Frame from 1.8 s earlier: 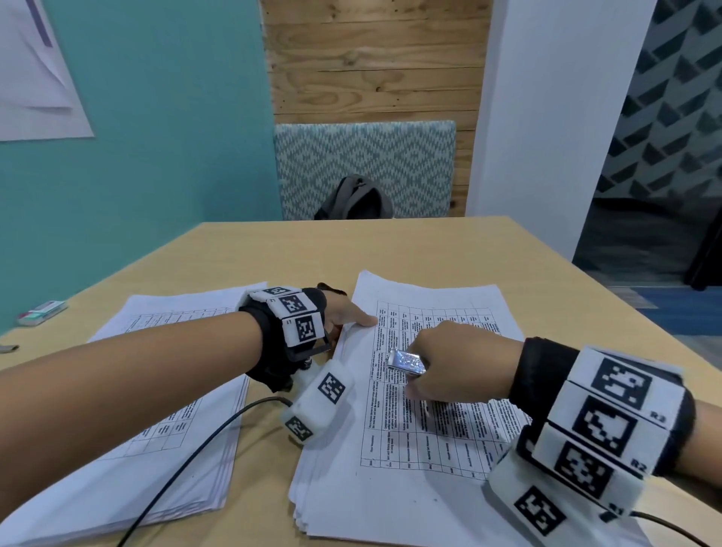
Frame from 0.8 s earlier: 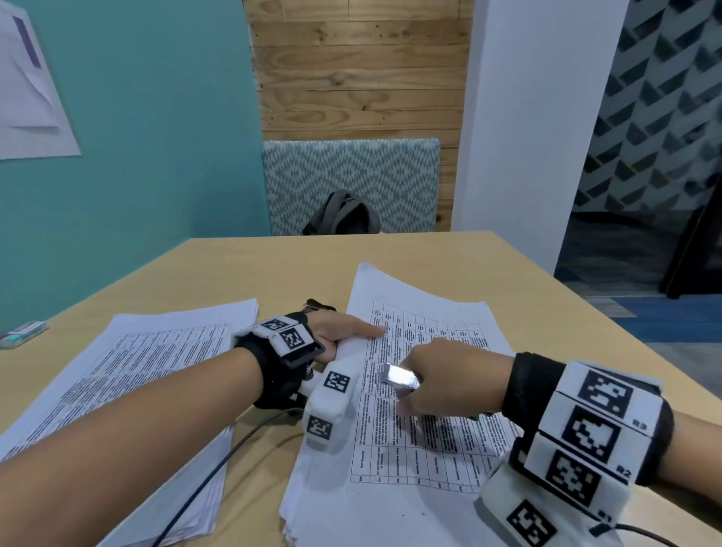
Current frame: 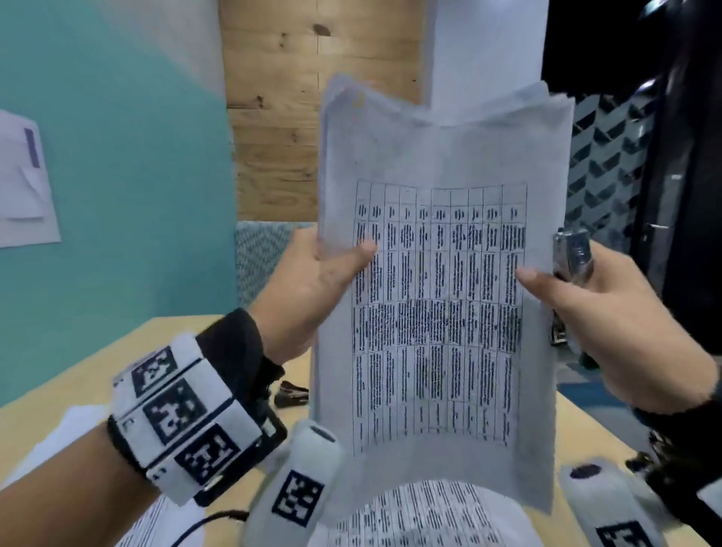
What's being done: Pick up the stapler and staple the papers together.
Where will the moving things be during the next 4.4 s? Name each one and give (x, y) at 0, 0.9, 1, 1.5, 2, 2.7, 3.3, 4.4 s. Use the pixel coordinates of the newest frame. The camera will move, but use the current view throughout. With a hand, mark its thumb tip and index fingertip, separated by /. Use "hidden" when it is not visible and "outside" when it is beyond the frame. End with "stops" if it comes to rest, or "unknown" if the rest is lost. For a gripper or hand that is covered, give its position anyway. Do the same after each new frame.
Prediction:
teal and silver stapler: (572, 271) (570, 357) (572, 356) (587, 344) (432, 145) (488, 63) (423, 74) (533, 340)
set of printed sheets: (438, 305) (441, 344) (442, 343) (444, 340) (437, 342) (430, 348) (446, 356) (421, 347)
left hand: (384, 246)/(371, 244) (354, 175)/(340, 163) (358, 173)/(341, 163) (350, 173)/(343, 156) (366, 160)/(364, 148) (372, 163)/(364, 161) (387, 163)/(387, 156) (338, 176)/(330, 184)
right hand: (517, 268)/(511, 268) (522, 352)/(523, 349) (522, 351)/(523, 350) (538, 324)/(544, 344) (393, 160)/(405, 180) outside/(471, 47) (358, 23)/(407, 130) (495, 302)/(486, 308)

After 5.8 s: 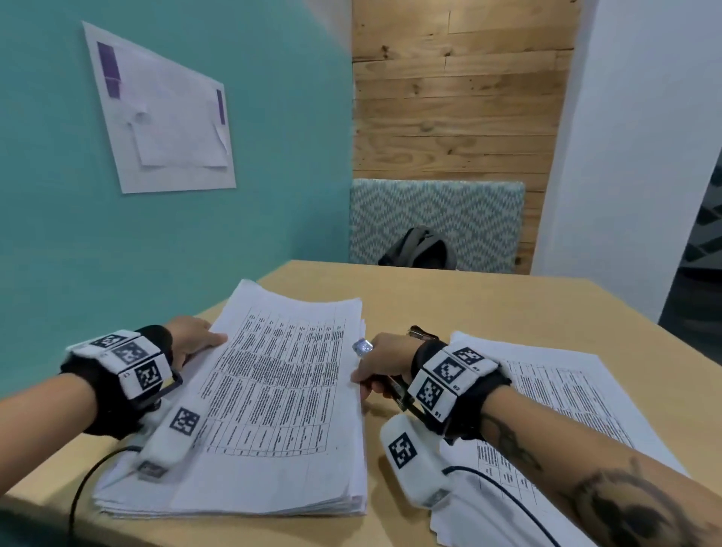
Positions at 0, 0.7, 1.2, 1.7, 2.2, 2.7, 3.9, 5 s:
teal and silver stapler: (378, 363) (608, 364) (672, 420) (654, 408) (674, 359) outside outside outside
set of printed sheets: (274, 378) (327, 315) stops
set of printed sheets: (553, 412) (553, 412) (568, 438) (577, 441) (583, 431) (604, 257) (685, 268) (718, 275)
left hand: (221, 345)/(210, 349) (374, 355)/(353, 334) (479, 378)/(460, 379) (489, 411)/(459, 400) (488, 407)/(461, 399) (481, 212)/(471, 194) (526, 100)/(523, 125) (561, 103)/(558, 102)
right hand: (353, 378)/(365, 392) (585, 370)/(601, 370) (626, 405)/(655, 406) (611, 389)/(628, 390) (613, 357)/(607, 352) (656, 209)/(689, 220) outside/(682, 334) outside/(623, 24)

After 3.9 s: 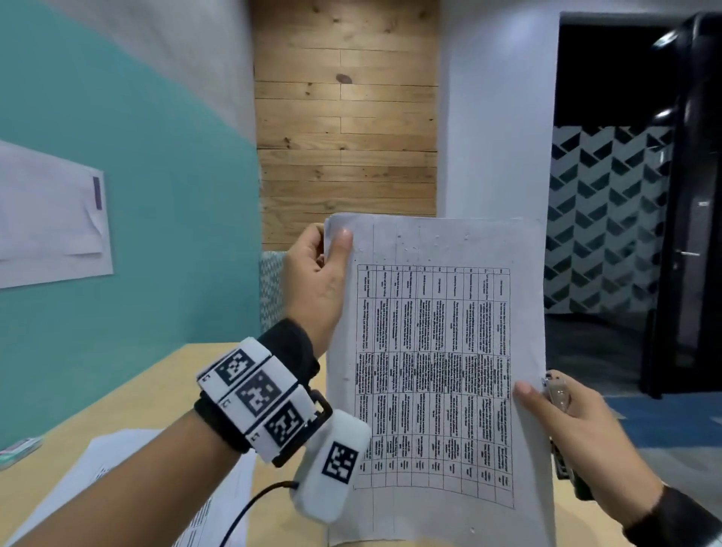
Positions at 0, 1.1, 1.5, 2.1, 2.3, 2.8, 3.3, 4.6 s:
teal and silver stapler: (560, 417) (403, 164) (410, 157) (453, 171) (560, 221) (532, 361) (495, 345) (296, 519)
set of printed sheets: (434, 374) (427, 393) (437, 396) (421, 383) (428, 378) (431, 373) (339, 330) (126, 523)
left hand: (354, 223)/(357, 239) (374, 229)/(371, 229) (373, 229)/(373, 226) (377, 221)/(378, 230) (362, 223)/(362, 229) (351, 241)/(347, 247) (264, 275)/(272, 288) (69, 511)/(37, 531)
right hand: (514, 380)/(507, 395) (367, 113)/(398, 183) (369, 112)/(396, 182) (455, 90)/(445, 140) (565, 149)/(561, 168) (504, 317)/(498, 330) (440, 315)/(447, 332) (231, 515)/(246, 519)

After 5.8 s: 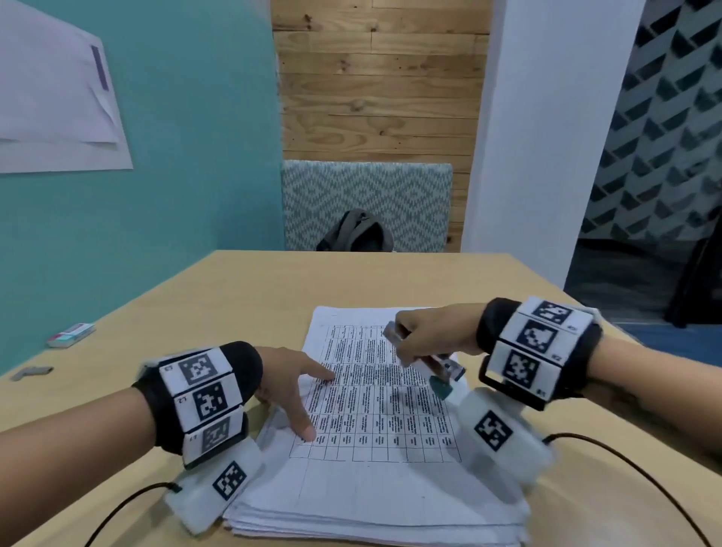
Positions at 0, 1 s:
teal and silver stapler: (424, 359) (392, 421)
set of printed sheets: (378, 395) (386, 432)
thick stack of printed papers: (372, 532) outside
left hand: (315, 444)/(336, 375) outside/(323, 432)
right hand: (396, 361)/(404, 351) outside/(456, 445)

